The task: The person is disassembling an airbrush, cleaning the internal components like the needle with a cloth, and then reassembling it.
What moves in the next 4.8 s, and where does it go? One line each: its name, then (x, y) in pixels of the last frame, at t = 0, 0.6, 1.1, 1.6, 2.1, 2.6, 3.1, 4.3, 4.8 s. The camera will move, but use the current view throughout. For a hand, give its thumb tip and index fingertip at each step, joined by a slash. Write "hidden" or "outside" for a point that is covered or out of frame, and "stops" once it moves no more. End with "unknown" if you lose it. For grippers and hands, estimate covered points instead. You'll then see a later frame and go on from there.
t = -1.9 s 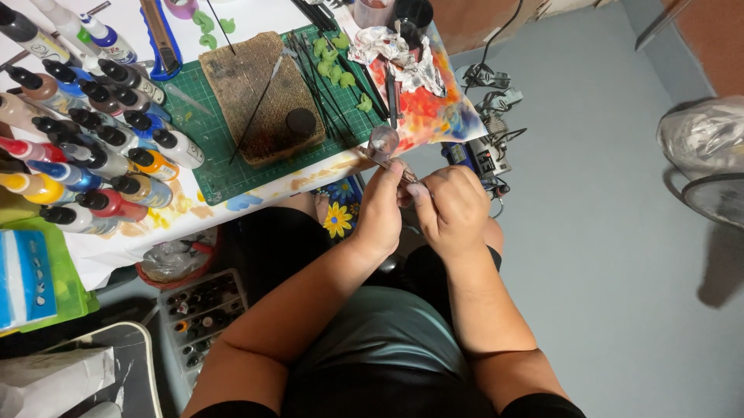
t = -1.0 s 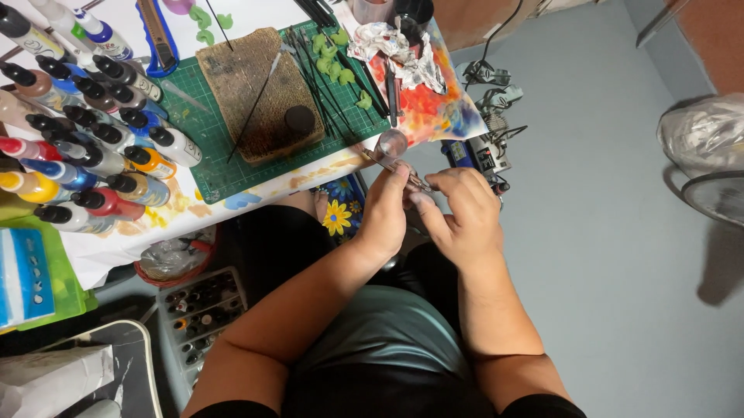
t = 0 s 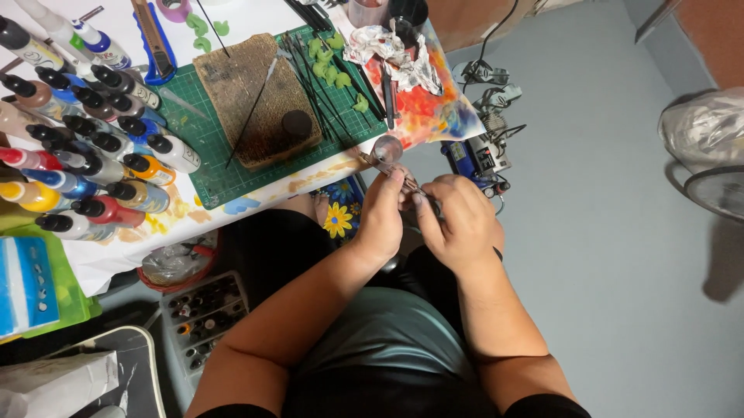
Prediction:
silver airbrush with paint cup: (391, 167) (391, 166) (393, 167) (395, 172) (397, 177) (395, 189) (392, 198) stops
left hand: (399, 172)/(408, 190) (401, 171)/(412, 188) (402, 173)/(413, 188) (401, 178)/(409, 197) (400, 184)/(410, 199) (403, 190)/(417, 200) (405, 198)/(406, 211) (403, 195)/(408, 206) (405, 199)/(409, 205)
right hand: (418, 199)/(422, 189) (419, 196)/(422, 185) (419, 195)/(423, 187) (426, 197)/(425, 195) (429, 199)/(428, 200) (422, 211)/(427, 204) (423, 220)/(425, 219) stops

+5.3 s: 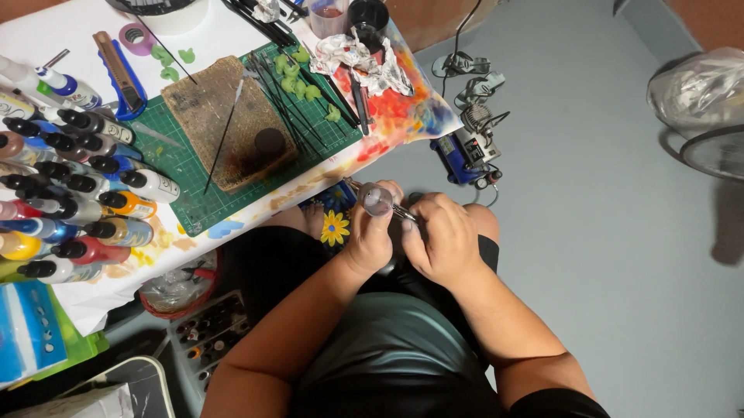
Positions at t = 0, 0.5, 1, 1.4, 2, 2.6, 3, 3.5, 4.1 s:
silver airbrush with paint cup: (379, 202) (380, 202) (379, 194) (383, 192) (388, 189) (393, 191) (396, 191) (399, 208) (399, 202)
left hand: (388, 202)/(395, 208) (391, 204)/(399, 208) (390, 199)/(402, 202) (389, 199)/(400, 205) (394, 197)/(406, 202) (399, 202)/(412, 201) (395, 201)/(417, 190) (401, 204)/(413, 221) (396, 206)/(407, 214)
right hand: (409, 221)/(412, 217) (409, 223)/(411, 214) (409, 217)/(413, 211) (410, 218)/(415, 210) (413, 214)/(417, 211) (423, 208)/(419, 213) (425, 207)/(420, 215) (426, 221)/(419, 234) (418, 223)/(422, 216)

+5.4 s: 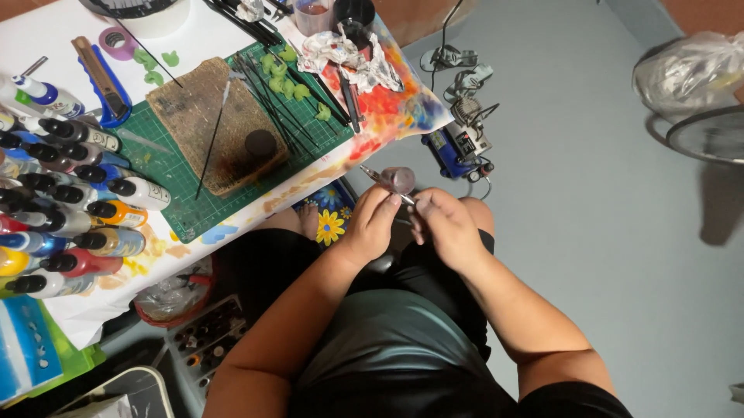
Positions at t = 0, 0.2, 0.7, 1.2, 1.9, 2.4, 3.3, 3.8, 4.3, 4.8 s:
silver airbrush with paint cup: (394, 187) (399, 188) (401, 187) (401, 187) (404, 182) (407, 180) (422, 61) (408, 44) stops
left hand: (393, 195)/(405, 193) (395, 196)/(407, 196) (397, 198)/(405, 203) (397, 197)/(406, 202) (404, 196)/(419, 185) (413, 197)/(428, 203) (410, 196)/(406, 180) (382, 232)/(382, 226) (379, 235)/(377, 228) (378, 235)/(376, 228)
right hand: (419, 205)/(414, 212) (417, 209)/(418, 210) (423, 211)/(418, 213) (422, 209)/(422, 207) (419, 211)/(431, 190) (420, 198)/(419, 183) (431, 68)/(436, 45) (413, 50)/(412, 39) stops

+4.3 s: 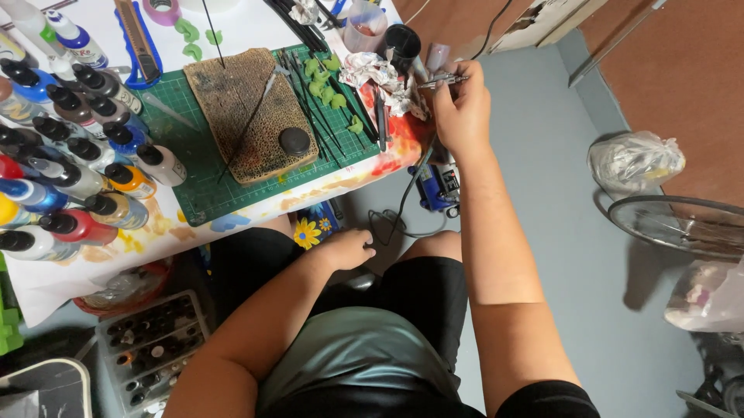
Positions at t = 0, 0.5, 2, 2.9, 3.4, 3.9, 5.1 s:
silver airbrush with paint cup: (441, 79) (441, 79) (443, 77) (445, 76) (448, 94) (450, 93) (350, 157)
left hand: (373, 249)/(369, 242) (372, 249)/(368, 242) (372, 251)/(365, 244) (372, 251)/(365, 245) (371, 253)/(363, 246) (374, 249)/(368, 243) (357, 165)/(370, 180)
right hand: (444, 85)/(449, 77) (445, 86)/(448, 76) (447, 83)/(451, 75) (448, 82)/(455, 75) (449, 100)/(460, 90) (453, 100)/(462, 90) (405, 129)/(408, 126)

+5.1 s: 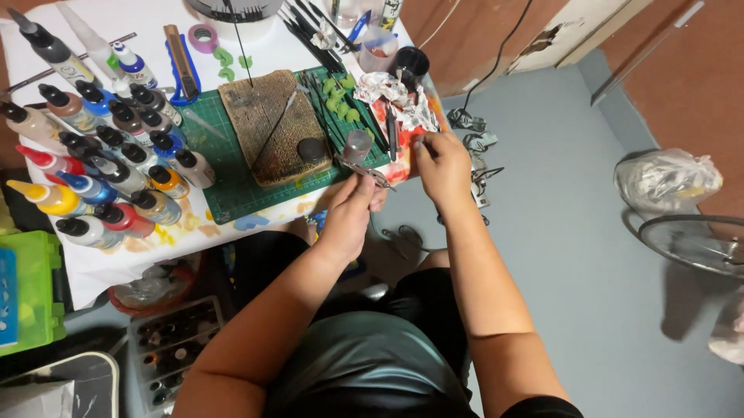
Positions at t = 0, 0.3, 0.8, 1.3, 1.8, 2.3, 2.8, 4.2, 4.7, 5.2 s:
silver airbrush with paint cup: (362, 167) (368, 171) (369, 177) (370, 177) (371, 180) (376, 186) (377, 188) (372, 181) (369, 170) (371, 173)
left hand: (368, 175)/(380, 189) (372, 179)/(382, 192) (371, 184)/(382, 197) (373, 184)/(387, 195) (375, 187)/(390, 197) (380, 192)/(393, 203) (380, 193)/(392, 206) (376, 187)/(391, 195) (378, 173)/(398, 170) (378, 177)/(396, 166)
right hand: (416, 144)/(419, 141) (417, 146)/(420, 145) (430, 155)/(439, 153) (430, 150)/(437, 155) (433, 157)/(441, 158) (430, 153)/(435, 156) (439, 161)/(440, 170) (406, 152)/(411, 151) (409, 184)/(393, 189) (400, 196)/(397, 205)

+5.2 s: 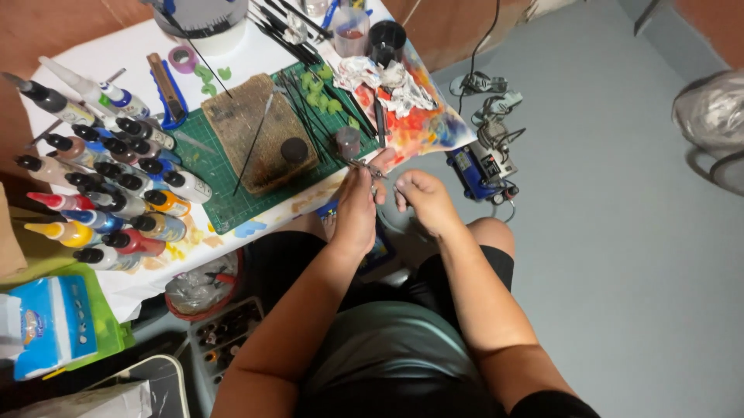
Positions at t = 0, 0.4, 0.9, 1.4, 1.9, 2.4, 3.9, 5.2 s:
silver airbrush with paint cup: (357, 161) (347, 147) (347, 138) (352, 110) (351, 126) (354, 140) (358, 149) (371, 147)
thin airbrush needle: hidden (426, 111) (407, 82) (424, 97) (428, 140) (411, 153) (419, 179) (431, 185)
small crumpled stained tissue: hidden (403, 97) (403, 97) (407, 99) (404, 134) (409, 136) (413, 153) (422, 151)
left hand: (363, 165)/(383, 150) (371, 157)/(382, 153) (370, 150)/(376, 143) (386, 119)/(382, 105) (398, 137)/(386, 127) (400, 145)/(390, 138) (412, 161)/(393, 145) (422, 160)/(397, 146)
right hand: (400, 179)/(399, 188) (427, 118)/(422, 121) (422, 72)/(416, 77) (453, 90)/(446, 94) (441, 141)/(433, 152) (421, 156)/(418, 180) (420, 191)/(428, 205) (436, 197)/(443, 210)

